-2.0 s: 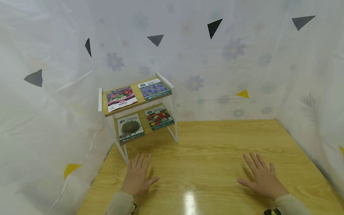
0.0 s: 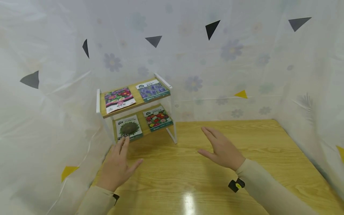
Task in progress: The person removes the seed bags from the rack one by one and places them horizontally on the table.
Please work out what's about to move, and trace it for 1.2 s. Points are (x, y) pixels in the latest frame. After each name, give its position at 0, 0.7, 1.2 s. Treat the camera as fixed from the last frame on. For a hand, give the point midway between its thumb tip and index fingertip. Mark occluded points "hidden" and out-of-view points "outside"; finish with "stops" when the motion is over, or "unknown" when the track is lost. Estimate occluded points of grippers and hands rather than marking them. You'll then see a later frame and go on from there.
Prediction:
left hand: (137, 149) (127, 126) (117, 112)
right hand: (202, 140) (169, 117) (144, 107)

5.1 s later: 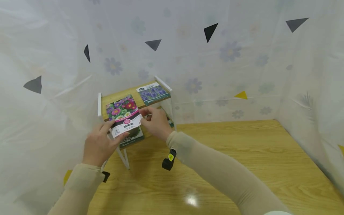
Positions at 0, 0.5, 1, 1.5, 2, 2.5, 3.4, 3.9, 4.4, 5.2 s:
pink seed packet with multicolored flowers: (124, 116) (124, 115) (125, 118) (130, 124) (141, 139) (148, 148) (153, 165) (154, 172) (154, 175) (154, 175)
left hand: (122, 128) (118, 123) (117, 125) (121, 131) (133, 146) (139, 153) (145, 165) (148, 171) (148, 175) (148, 177)
right hand: (142, 115) (142, 119) (145, 123) (149, 131) (160, 147) (162, 156) (164, 171) (166, 177) (166, 180) (166, 180)

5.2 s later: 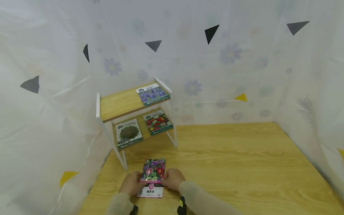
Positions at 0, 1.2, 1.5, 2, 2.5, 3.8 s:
left hand: (146, 179) (146, 179) (146, 179) (145, 173) (144, 158) (145, 117)
right hand: (164, 183) (164, 183) (165, 183) (165, 181) (167, 158) (169, 114)

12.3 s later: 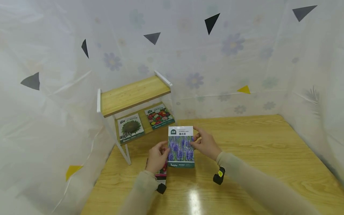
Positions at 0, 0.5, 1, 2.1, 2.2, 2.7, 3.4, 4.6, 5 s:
lavender seed packet: (181, 147) (183, 158) (183, 168) (183, 171) (183, 171) (183, 171) (183, 172) (182, 172) (183, 175)
left hand: (171, 146) (174, 155) (174, 165) (173, 172) (173, 173) (175, 174) (175, 173) (173, 166) (158, 151)
right hand: (193, 135) (194, 146) (193, 156) (193, 160) (193, 160) (193, 161) (193, 162) (193, 159) (183, 152)

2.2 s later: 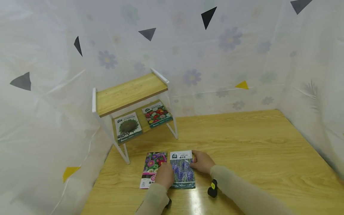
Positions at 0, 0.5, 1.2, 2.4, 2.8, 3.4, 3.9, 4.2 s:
left hand: (172, 171) (174, 172) (174, 171) (172, 164) (156, 150) (138, 131) (133, 125) (131, 125)
right hand: (192, 158) (192, 158) (192, 159) (192, 157) (182, 150) (160, 140) (146, 135) (143, 132)

